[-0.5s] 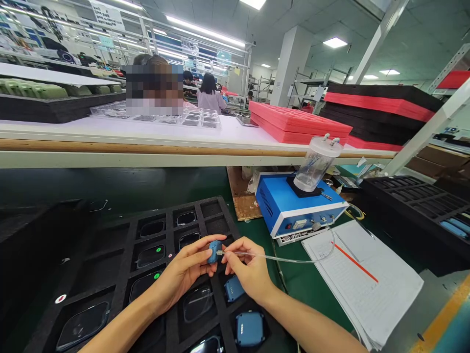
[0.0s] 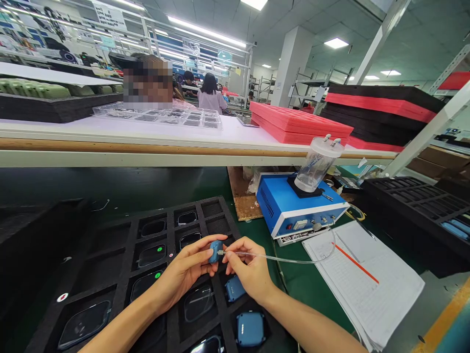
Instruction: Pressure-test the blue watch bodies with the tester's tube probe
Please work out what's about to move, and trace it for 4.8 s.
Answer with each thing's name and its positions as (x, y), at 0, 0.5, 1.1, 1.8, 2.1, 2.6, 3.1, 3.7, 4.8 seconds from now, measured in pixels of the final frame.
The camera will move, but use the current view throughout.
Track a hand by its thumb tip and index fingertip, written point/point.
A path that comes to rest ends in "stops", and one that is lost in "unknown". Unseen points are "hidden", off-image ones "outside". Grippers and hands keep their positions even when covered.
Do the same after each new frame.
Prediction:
blue watch body: (217, 251) (216, 251) (216, 251) (216, 251) (216, 251) (215, 253) (214, 255) (215, 261) (218, 259)
clear tube probe: (297, 261) (298, 261) (298, 262) (298, 261) (298, 261) (303, 263) (314, 311) stops
left hand: (216, 249)/(226, 236) (216, 248)/(226, 234) (216, 249)/(227, 235) (216, 249)/(226, 235) (216, 248)/(227, 235) (216, 253)/(227, 241) (216, 256)/(227, 240) (217, 266)/(221, 257) (223, 265)/(219, 259)
right hand: (226, 253)/(228, 257) (226, 254)/(228, 257) (226, 253)/(228, 256) (227, 254)/(228, 256) (227, 253)/(228, 256) (230, 255)/(230, 259) (236, 248)/(234, 247) (229, 262)/(224, 251) (230, 258)/(223, 260)

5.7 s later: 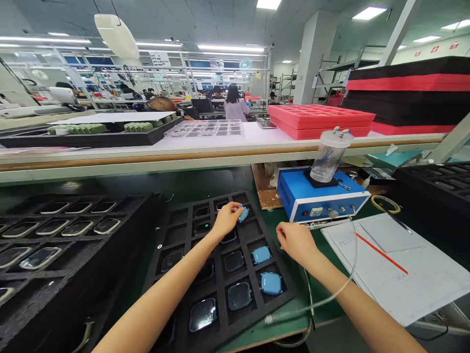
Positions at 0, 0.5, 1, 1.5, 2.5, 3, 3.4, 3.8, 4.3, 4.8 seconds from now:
blue watch body: (243, 214) (242, 213) (242, 213) (242, 213) (242, 213) (242, 213) (248, 211) (248, 220) stops
blue watch body: (261, 255) (261, 252) (257, 242) (251, 229) (258, 248) stops
small white tape piece: hidden hidden hidden hidden (267, 213) (263, 216) (263, 217) (259, 223) (259, 226) (258, 227)
left hand: (244, 208)/(242, 207) (250, 225)/(253, 219) (258, 239)/(256, 240) (252, 232)/(253, 229) (254, 247)/(257, 242) (247, 226)/(248, 225) (251, 210)/(247, 209) (250, 220)/(252, 219) stops
right hand: (279, 235)/(276, 237) (264, 255)/(260, 248) (259, 237)/(256, 233) (259, 234)/(255, 236) (266, 211)/(263, 213) (265, 216)/(262, 218) (266, 218)/(262, 219) (262, 224)/(259, 227) (261, 227)/(258, 231) (260, 227)/(257, 232)

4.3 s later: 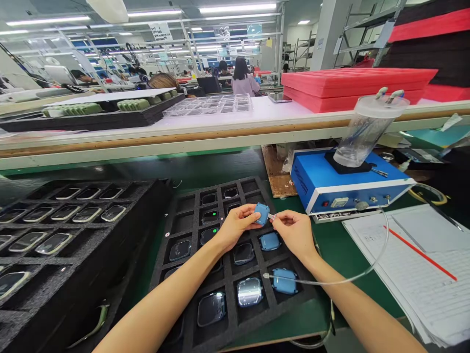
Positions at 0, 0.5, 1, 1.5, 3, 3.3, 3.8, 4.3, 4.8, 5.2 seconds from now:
blue watch body: (262, 214) (262, 213) (259, 213) (261, 218) (254, 219) (256, 219) (261, 219) stops
clear tube probe: (348, 279) (348, 279) (348, 279) (348, 279) hidden (333, 251) (321, 241) (316, 239) (315, 239) (326, 240)
small white tape piece: (271, 217) (270, 218) (267, 216) hidden (295, 239) hidden hidden hidden hidden hidden
left hand: (262, 214)/(264, 210) (262, 214)/(265, 210) (258, 212)/(262, 210) (262, 219)/(268, 218) (249, 209)/(264, 214) (252, 212)/(266, 210) (260, 213)/(270, 211) (263, 217)/(272, 214) stops
right hand: (273, 219)/(271, 223) (272, 219)/(269, 224) (269, 217)/(267, 221) (264, 221)/(264, 221) unknown

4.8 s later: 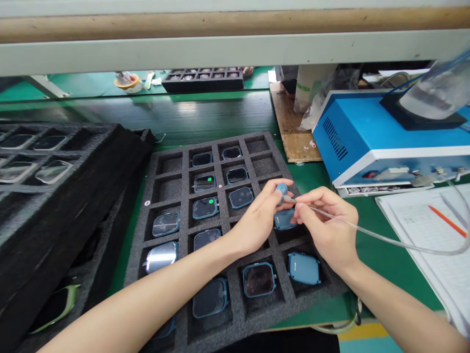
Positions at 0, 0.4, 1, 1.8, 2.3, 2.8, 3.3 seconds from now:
clear tube probe: (400, 244) (418, 248) (420, 247) (415, 245) stops

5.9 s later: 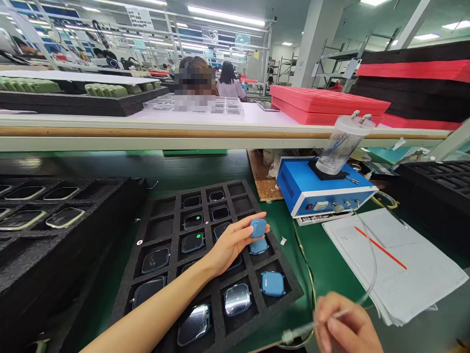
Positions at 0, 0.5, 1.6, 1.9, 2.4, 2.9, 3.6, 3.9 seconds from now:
clear tube probe: (356, 304) (331, 259) (331, 259) (324, 257) (324, 255) (341, 296) stops
left hand: (255, 227)/(266, 213) (254, 221)/(258, 209) (255, 224)/(260, 210) (255, 223)/(259, 212) (254, 221)/(259, 211) (262, 229)/(262, 229) (261, 235)/(263, 237) (262, 231)/(263, 232)
right hand: (331, 322)/(320, 329) (282, 238)/(277, 235) (279, 241)/(274, 237) (278, 237)/(274, 238) (279, 239)/(274, 239) (267, 223)/(260, 221) (265, 230)/(260, 233) (270, 223)/(264, 227)

